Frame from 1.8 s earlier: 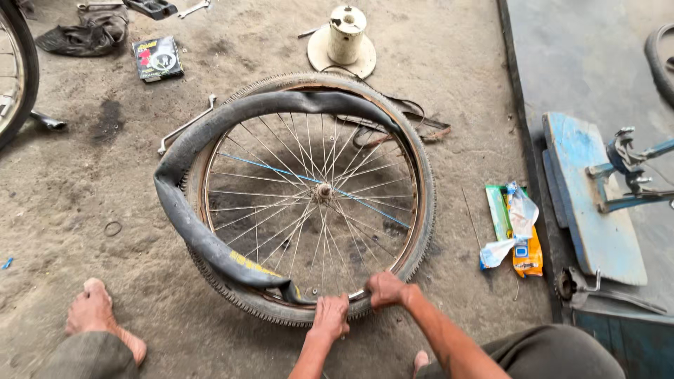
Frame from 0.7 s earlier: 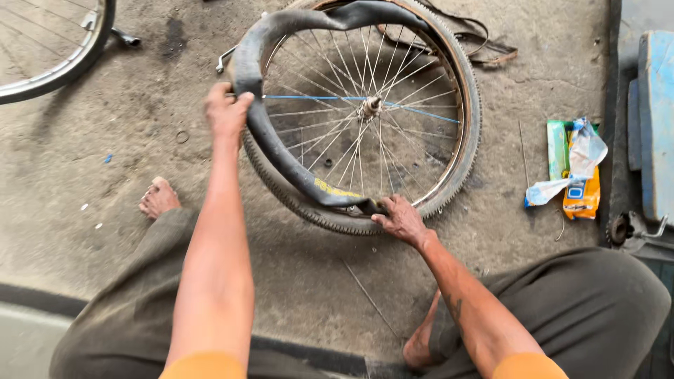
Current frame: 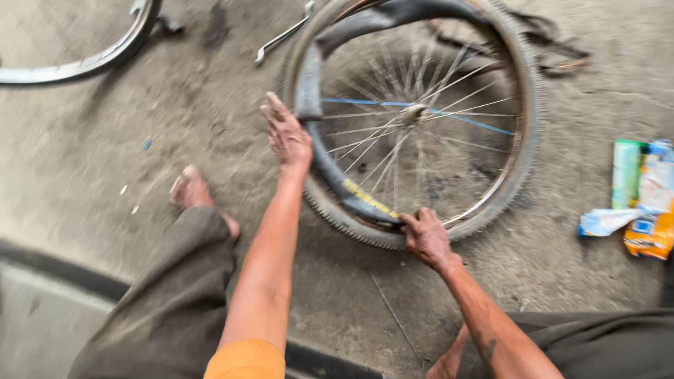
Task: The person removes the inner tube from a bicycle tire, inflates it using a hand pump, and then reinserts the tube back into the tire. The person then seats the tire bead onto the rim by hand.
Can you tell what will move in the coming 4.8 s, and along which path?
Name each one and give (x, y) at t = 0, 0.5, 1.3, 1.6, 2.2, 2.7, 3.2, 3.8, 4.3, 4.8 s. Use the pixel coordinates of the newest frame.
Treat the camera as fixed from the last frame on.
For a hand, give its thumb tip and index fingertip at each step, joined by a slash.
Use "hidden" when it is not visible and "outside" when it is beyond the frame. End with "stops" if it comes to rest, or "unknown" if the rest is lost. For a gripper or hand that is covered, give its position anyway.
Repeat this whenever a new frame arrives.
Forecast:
spoked bicycle wheel with tire: (410, 118) (407, 116) (396, 119) (393, 122) (401, 125) (398, 122) (403, 124) (401, 127) (400, 123) (398, 120)
black rubber inner tube: (310, 89) (316, 102) (330, 109) (328, 117) (329, 130) (342, 122) (306, 146) (299, 155) (293, 132) (300, 121)
left hand: (297, 122)/(264, 91) (327, 234)/(349, 207) (355, 238)/(362, 214) (354, 242)/(365, 230) (357, 255)/(368, 236) (386, 179)/(384, 178) (280, 94)/(268, 97) (336, 228)/(344, 206) (340, 226)/(348, 210) (344, 225)/(357, 213)
right hand: (404, 229)/(402, 216) (411, 234)/(408, 224) (423, 236)/(419, 228) (424, 252)/(416, 237) (419, 256)/(421, 250) (431, 255)/(433, 236) (467, 243)/(463, 226) (443, 219)/(436, 209) (389, 228)/(395, 212) (396, 232)/(404, 225)

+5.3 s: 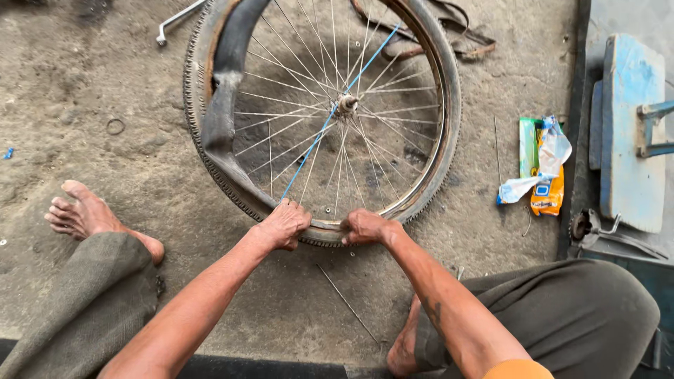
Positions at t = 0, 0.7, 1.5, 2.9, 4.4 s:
black rubber inner tube: (220, 116) (222, 126) (240, 132) (242, 142) (232, 116)
left hand: (291, 240)/(301, 222) (315, 248)/(319, 224) (271, 150)/(281, 135) (290, 232)/(302, 218) (289, 228)/(297, 211)
right hand: (343, 242)/(341, 228) (339, 237)/(343, 227) (390, 235)/(382, 215) (345, 222)/(340, 216) (342, 217)/(328, 213)

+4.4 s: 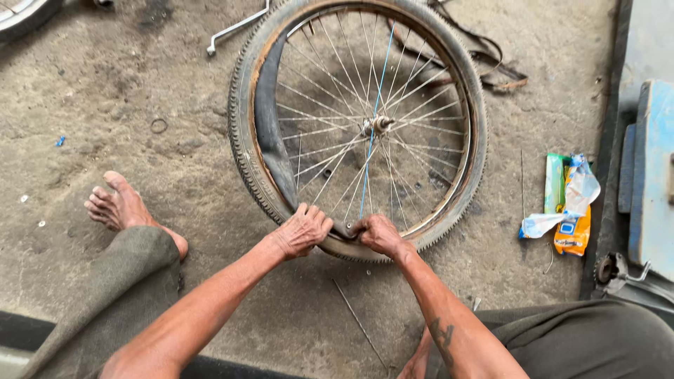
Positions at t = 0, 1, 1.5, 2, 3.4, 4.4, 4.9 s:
spoked bicycle wheel with tire: (359, 126) (361, 125) (362, 129) (364, 131) stops
black rubber inner tube: (268, 126) (278, 157) (276, 181) (279, 195) hidden hidden hidden
left hand: (309, 240)/(319, 225) (344, 258)/(370, 231) (304, 246)/(325, 220) (307, 253)/(326, 235) (324, 262)/(334, 246) (309, 222)/(294, 194) (280, 197)/(248, 201)
right hand: (363, 235)/(349, 230) (396, 261)/(391, 242) (363, 255)/(361, 239) (363, 267)/(360, 257) (370, 270)/(363, 252) (368, 248)/(365, 241) (364, 253)/(359, 242)

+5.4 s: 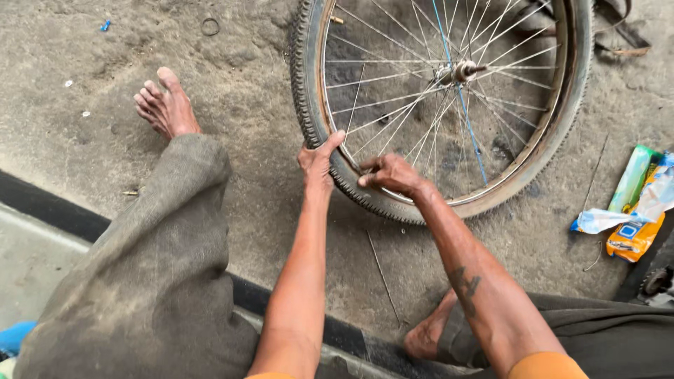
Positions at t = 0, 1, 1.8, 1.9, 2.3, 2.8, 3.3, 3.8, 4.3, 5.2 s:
left hand: (340, 134)/(330, 128) (332, 114)/(324, 115) (339, 121)/(328, 127) (339, 122)/(328, 130) (340, 135)/(338, 139) (343, 67)/(306, 58) (332, 109)/(319, 99) (332, 122)/(322, 111) (338, 127)/(326, 116) (344, 46)/(291, 36)
right hand: (362, 182)/(362, 166) (359, 194)/(367, 178) (341, 98)/(346, 83) (323, 83)/(335, 66) (312, 99)/(327, 98) (336, 169)/(351, 157) (351, 172)/(362, 169) (333, 165)/(348, 153) (315, 96)/(314, 90) (319, 120)/(334, 111)

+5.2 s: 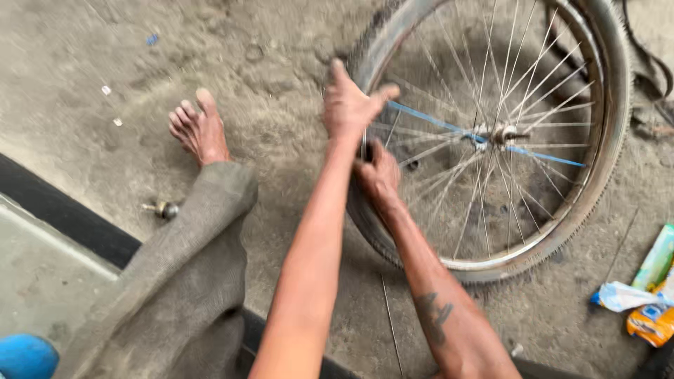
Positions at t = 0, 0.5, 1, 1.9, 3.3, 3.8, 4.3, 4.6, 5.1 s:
spoked bicycle wheel with tire: (487, 134) (483, 138) (485, 141) (483, 143) (487, 150) stops
left hand: (386, 91)/(333, 73) (370, 121)/(367, 118) (379, 111)/(345, 101) (363, 157)/(346, 144) (363, 145)/(357, 138) (379, 110)/(354, 108) (366, 140)/(354, 138) (365, 144)/(354, 134) (359, 150)/(341, 126)
right hand: (348, 158)/(363, 149) (354, 191)/(367, 178) (366, 228)/(375, 213) (355, 193)/(366, 189) (349, 176)/(363, 180) (352, 204)/(369, 208) (359, 191)/(370, 172) (352, 193)/(358, 190) (349, 198)/(364, 196)

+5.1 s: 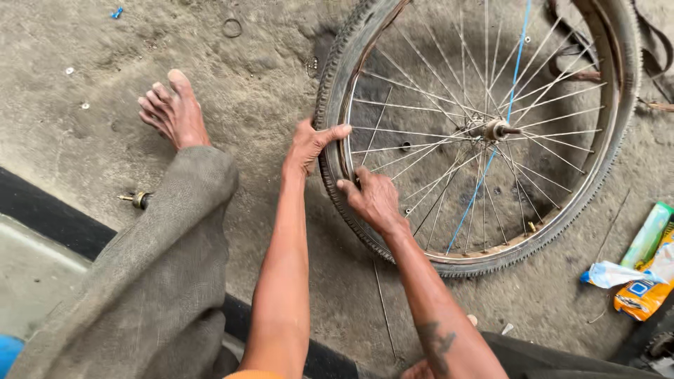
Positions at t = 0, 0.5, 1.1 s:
left hand: (349, 130)/(330, 105) (361, 94)/(336, 77) (349, 125)/(335, 106)
right hand: (340, 181)/(355, 179) (371, 164)/(376, 154) (333, 163)/(344, 154)

